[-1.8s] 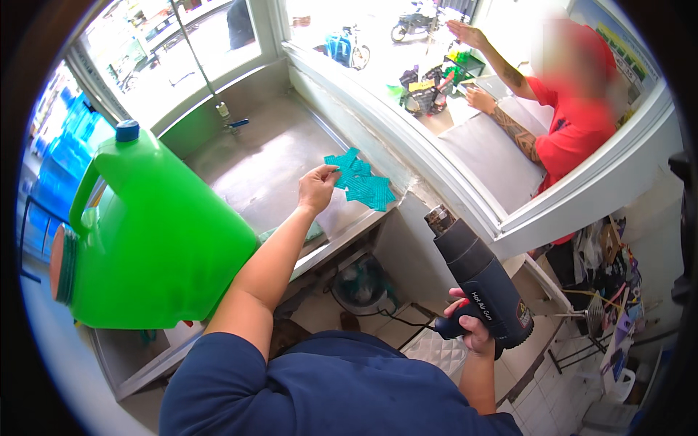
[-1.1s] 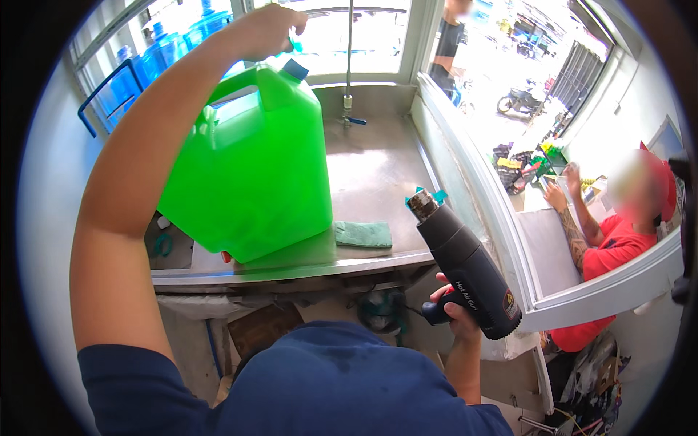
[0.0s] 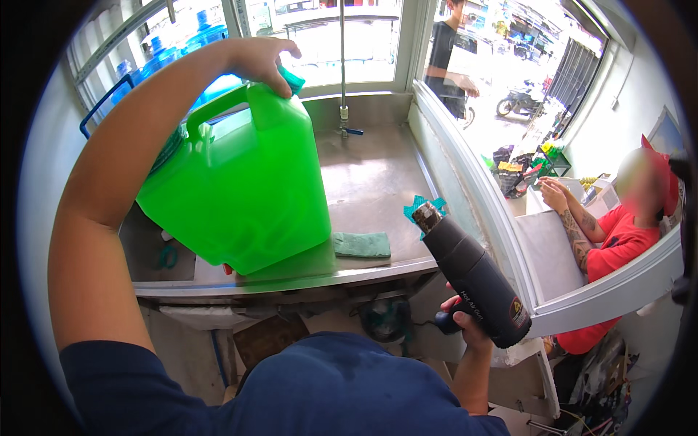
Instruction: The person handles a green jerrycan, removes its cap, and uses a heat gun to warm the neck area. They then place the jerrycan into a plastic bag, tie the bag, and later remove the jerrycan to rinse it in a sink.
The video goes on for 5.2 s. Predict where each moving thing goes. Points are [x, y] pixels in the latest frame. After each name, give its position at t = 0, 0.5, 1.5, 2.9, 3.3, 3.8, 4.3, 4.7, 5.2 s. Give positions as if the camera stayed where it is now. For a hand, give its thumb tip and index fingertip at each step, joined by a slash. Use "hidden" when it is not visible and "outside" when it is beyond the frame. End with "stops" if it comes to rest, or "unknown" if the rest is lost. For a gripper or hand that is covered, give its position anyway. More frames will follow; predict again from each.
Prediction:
black heat gun: [478, 279] [494, 195] [410, 42] [519, 197] [556, 322] [548, 318] [547, 311] [545, 309] [541, 314]
left hand: [287, 91]/[291, 66] [292, 88]/[281, 82] [286, 99]/[283, 97] [399, 232]/[401, 224] [437, 242]/[444, 230] [434, 251]/[441, 235] [421, 244]/[411, 238] [440, 216]/[436, 212] [422, 231]/[416, 203]
right hand: [453, 315]/[460, 282] [482, 241]/[477, 210] [423, 54]/[431, 67] [504, 222]/[497, 217] [532, 357]/[539, 327] [526, 346]/[531, 327] [523, 339]/[530, 323] [523, 334]/[529, 321] [514, 342]/[524, 328]

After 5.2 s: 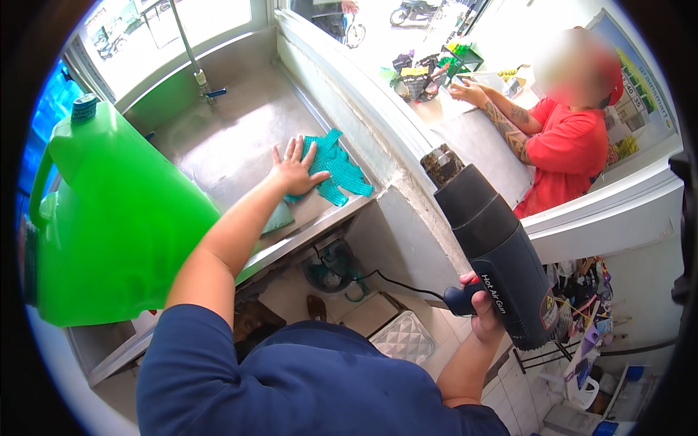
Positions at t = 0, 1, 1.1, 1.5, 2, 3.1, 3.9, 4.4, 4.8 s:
black heat gun: [496, 251] [403, 335] [378, 329] [347, 336] [347, 330] [341, 329] [345, 329] [369, 344] [398, 330]
stack of large teal shrink seals: hidden hidden hidden [277, 204] [277, 204] [282, 208] [278, 209] [313, 288] [340, 179]
left hand: [326, 173]/[310, 143] [329, 283]/[333, 268] [313, 276]/[313, 264] [280, 227]/[277, 221] [279, 216]/[270, 202] [280, 218]/[274, 205] [273, 208]/[266, 202] [311, 288]/[314, 279] [337, 169]/[333, 161]
right hand: [470, 295]/[479, 268] [381, 354]/[382, 343] [359, 344]/[356, 343] [336, 346]/[333, 348] [335, 339]/[336, 339] [329, 338]/[331, 336] [332, 339]/[334, 337] [350, 355]/[351, 357] [373, 345]/[374, 343]

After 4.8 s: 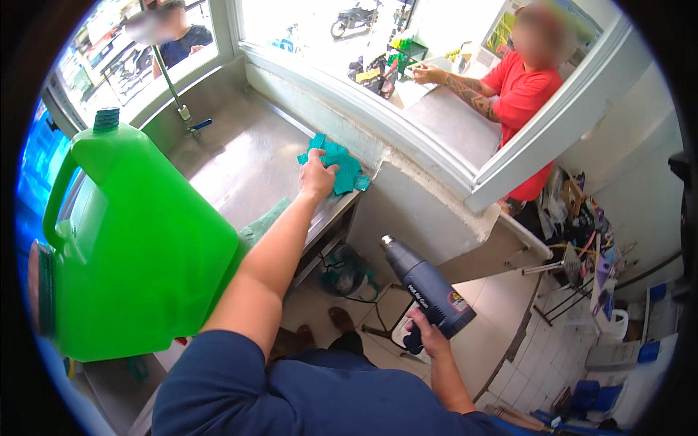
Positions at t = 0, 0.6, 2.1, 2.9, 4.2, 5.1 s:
black heat gun: [430, 290] [448, 240] [368, 358] [337, 379] [234, 386] [357, 328]
small teal shrink seal: hidden [322, 143] [182, 346] [188, 343] [190, 337] [186, 334]
left hand: [334, 164]/[328, 160] [330, 140]/[329, 134] [187, 325]/[193, 322] [209, 331]/[191, 312] [185, 317]/[197, 304] [193, 370]/[200, 378]
right hand: [412, 311]/[412, 311] [442, 265]/[441, 263] [365, 386]/[371, 378] [336, 406]/[344, 395] [264, 410]/[247, 387] [350, 373]/[349, 359]

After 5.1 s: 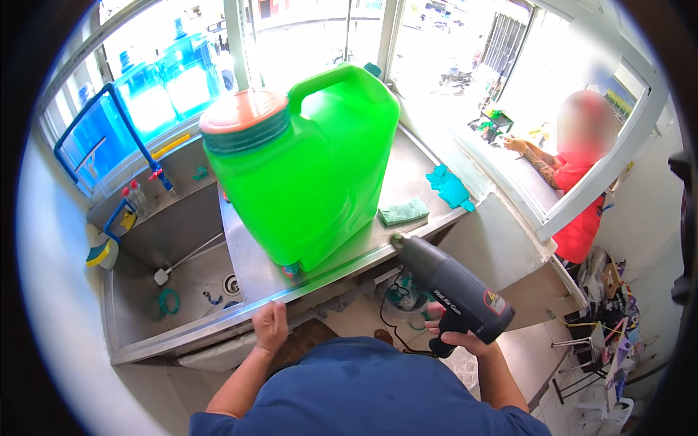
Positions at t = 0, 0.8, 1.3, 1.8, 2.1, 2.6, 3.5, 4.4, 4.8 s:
black heat gun: [458, 289] [412, 286] hidden hidden hidden hidden hidden hidden hidden
clear plastic bag: hidden hidden hidden hidden hidden [253, 341] [273, 341] [264, 343] [256, 348]
left hand: [279, 301]/[278, 313] [362, 284]/[371, 258] [354, 308]/[363, 267] [363, 306]/[368, 261] [371, 298]/[372, 256] [308, 392]/[306, 383] [272, 411]/[269, 407] [256, 349]/[257, 349] [274, 361]/[269, 356]
right hand: [440, 329]/[441, 317] [429, 309]/[423, 277] [372, 262]/[375, 252] [379, 273]/[383, 270] [360, 271]/[362, 266] [283, 340]/[283, 341] [267, 338]/[266, 339] [279, 339]/[283, 339] [262, 350]/[268, 348]

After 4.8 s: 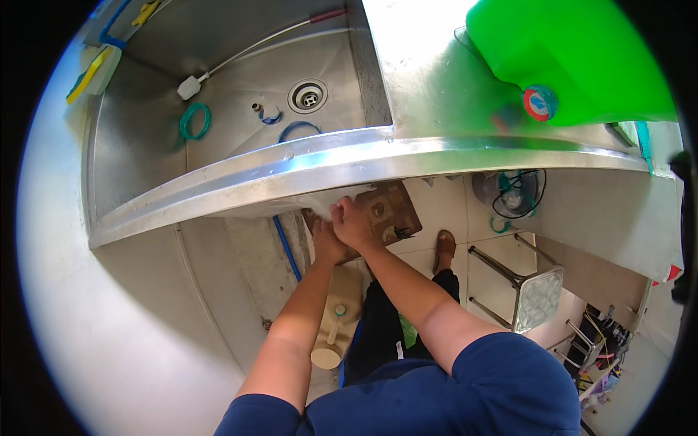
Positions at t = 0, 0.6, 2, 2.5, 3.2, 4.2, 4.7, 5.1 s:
clear plastic bag: [322, 204] [359, 247] [611, 392] [605, 395] [611, 355] hidden [571, 359] [581, 370]
left hand: [339, 224]/[333, 216] [336, 250]/[333, 243] [616, 358]/[610, 358] [631, 346]/[635, 331] [616, 353]/[619, 319] unknown
right hand: [329, 208]/[338, 205] [368, 255]/[355, 240] [625, 353]/[620, 352] [617, 367]/[613, 359] [618, 315]/[614, 314] unknown

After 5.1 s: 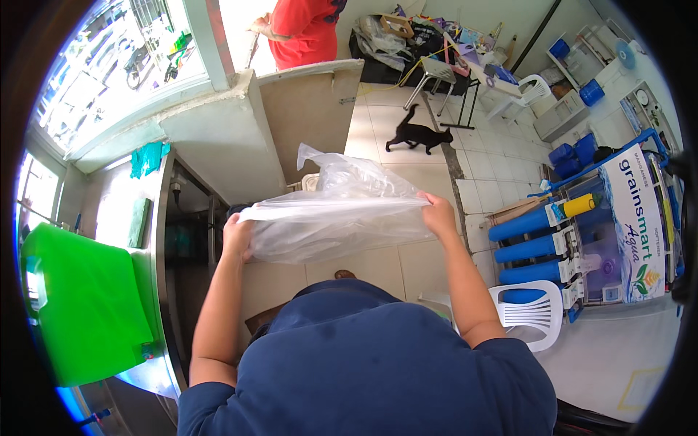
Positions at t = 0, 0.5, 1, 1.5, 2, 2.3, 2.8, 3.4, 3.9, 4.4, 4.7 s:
clear plastic bag: [338, 209] [321, 190] [314, 206] [346, 213] [342, 207] [323, 197] [342, 178] [344, 193] [340, 202] [333, 213] [334, 207]
left hand: [255, 209]/[253, 214] [243, 226]/[241, 229] [207, 207]/[209, 201] [249, 247]/[242, 246] [240, 245]/[236, 250] [208, 203]/[217, 201] [279, 211]/[268, 213] [284, 222]/[283, 217] [285, 210]/[285, 209] [295, 228]/[292, 214] [299, 230]/[295, 214]
right hand: [421, 209]/[417, 193] [419, 214]/[416, 194] [423, 207]/[419, 190] [430, 195]/[440, 174] [426, 184]/[439, 166] [417, 194]/[409, 175] [414, 162]/[411, 152] [396, 160]/[394, 157] [389, 197]/[388, 186] [377, 205]/[372, 196] [372, 210]/[368, 196]

